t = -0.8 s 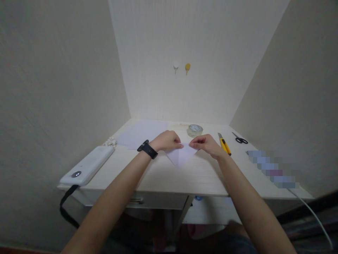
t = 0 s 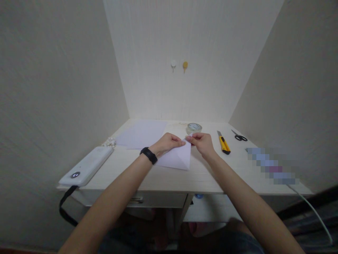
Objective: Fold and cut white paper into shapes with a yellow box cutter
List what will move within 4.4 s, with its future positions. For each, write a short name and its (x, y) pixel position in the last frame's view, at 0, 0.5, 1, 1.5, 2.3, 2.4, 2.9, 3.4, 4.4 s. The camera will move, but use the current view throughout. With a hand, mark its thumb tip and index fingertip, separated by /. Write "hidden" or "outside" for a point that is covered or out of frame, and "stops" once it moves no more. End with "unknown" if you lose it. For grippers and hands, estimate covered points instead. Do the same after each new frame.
folded white paper triangle: (179, 157) (179, 156) (180, 157) (181, 159) (183, 165) (185, 168) (184, 167) (187, 164) (187, 162)

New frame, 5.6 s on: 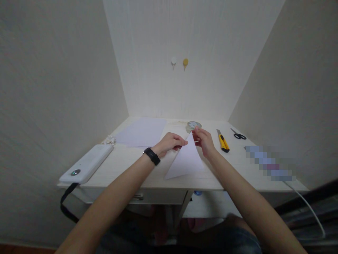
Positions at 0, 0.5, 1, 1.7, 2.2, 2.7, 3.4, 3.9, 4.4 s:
folded white paper triangle: (187, 159) (184, 161) (183, 162) (187, 152) (185, 146) (182, 143) (188, 147) (193, 146) (198, 141)
left hand: (190, 144)/(185, 147) (191, 142)/(186, 146) (189, 141)/(185, 145) (188, 140)/(184, 143) (184, 137)/(180, 140) (182, 135)/(178, 137) (187, 139)/(183, 142) (190, 142)/(185, 145) (184, 150)/(180, 152)
right hand: (193, 128)/(193, 134) (188, 134)/(190, 137) (186, 135)/(189, 139) (191, 130)/(194, 135) (184, 136)/(185, 138) (185, 142)/(189, 144) (183, 132)/(187, 134) (191, 128)/(194, 129) (201, 124)/(207, 126)

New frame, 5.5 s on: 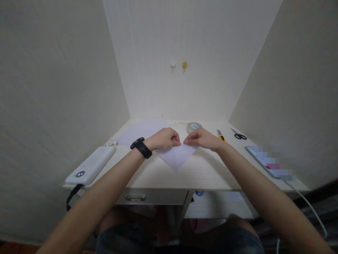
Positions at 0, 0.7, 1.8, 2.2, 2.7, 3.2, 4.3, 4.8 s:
folded white paper triangle: (176, 155) (169, 158) (183, 156) (188, 157) (183, 156) (185, 143) (193, 159) (193, 157)
left hand: (178, 144)/(179, 145) (173, 151)/(171, 151) (175, 141)/(174, 144) (181, 149)/(179, 151) (179, 150)/(176, 151) (182, 144)/(178, 147) (188, 150)/(192, 147) (192, 157)/(192, 148)
right hand: (186, 144)/(187, 147) (199, 146)/(198, 148) (193, 147)/(197, 150) (199, 150)/(200, 152) (208, 147)/(209, 148) (194, 148)/(196, 149) (197, 149)/(199, 149) (217, 138)/(226, 139)

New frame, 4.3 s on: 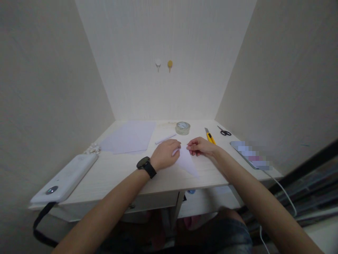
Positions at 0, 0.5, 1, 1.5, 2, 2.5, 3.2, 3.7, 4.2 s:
folded white paper triangle: (183, 159) (183, 157) (183, 158) (183, 157) (182, 156) (181, 156) (181, 155) (179, 154) (179, 153)
yellow box cutter: (210, 138) (211, 136) (207, 140) (202, 152) (201, 153) (198, 156) (200, 157) (201, 152) (199, 154)
left hand: (177, 151)/(181, 148) (182, 157)/(182, 149) (185, 164)/(181, 145) (185, 163)/(180, 146) (184, 162)/(181, 145) (178, 154)/(180, 148) (181, 157)/(184, 151) stops
right hand: (186, 149)/(188, 149) (205, 137)/(213, 137) (212, 144)/(211, 142) (211, 155)/(205, 150) (209, 155)/(203, 151) (208, 159)/(200, 154) (209, 158)/(202, 155) stops

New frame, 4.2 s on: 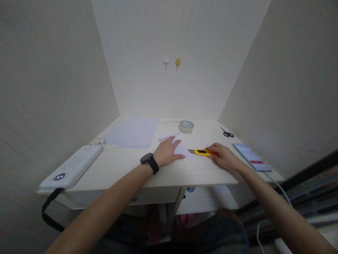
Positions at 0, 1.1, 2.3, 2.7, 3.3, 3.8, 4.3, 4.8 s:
folded white paper triangle: (181, 150) (182, 153) (181, 154) (181, 154) (180, 156) (180, 155) (177, 153) (176, 138)
yellow box cutter: (202, 152) (202, 157) (201, 158) (201, 157) (201, 158) (208, 161) (209, 160) (210, 160)
left hand: (185, 157)/(180, 141) (184, 154)/(183, 147) (184, 156)/(183, 146) (180, 153)/(180, 145) (179, 154)/(180, 146) (178, 153)/(178, 143) (170, 159)/(168, 160) (172, 135)/(170, 139)
right hand: (210, 155)/(204, 151) (211, 159)/(203, 155) (195, 160)/(192, 155) (196, 159)/(192, 156) (196, 161)/(190, 158) (204, 166)/(199, 162) (207, 165)/(202, 161) (208, 163)/(203, 159)

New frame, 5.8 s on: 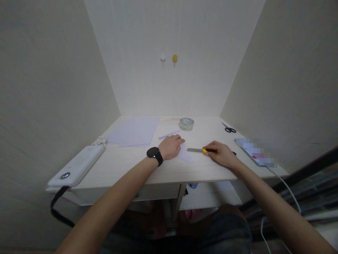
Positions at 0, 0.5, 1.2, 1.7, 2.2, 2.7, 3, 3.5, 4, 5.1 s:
yellow box cutter: (210, 151) (209, 149) (208, 148) (203, 150) (202, 152) (202, 153) (200, 154) stops
left hand: (179, 146)/(185, 143) (176, 146)/(182, 139) (178, 146)/(179, 144) (180, 141)/(179, 139) (175, 139)/(176, 138) (180, 153)/(183, 146) (180, 153)/(181, 145) stops
right hand: (205, 152)/(202, 150) (204, 149)/(202, 148) (202, 148)/(201, 145) (198, 152)/(194, 148) (197, 156)/(193, 152) (197, 156)/(193, 152) (197, 157)/(191, 153) stops

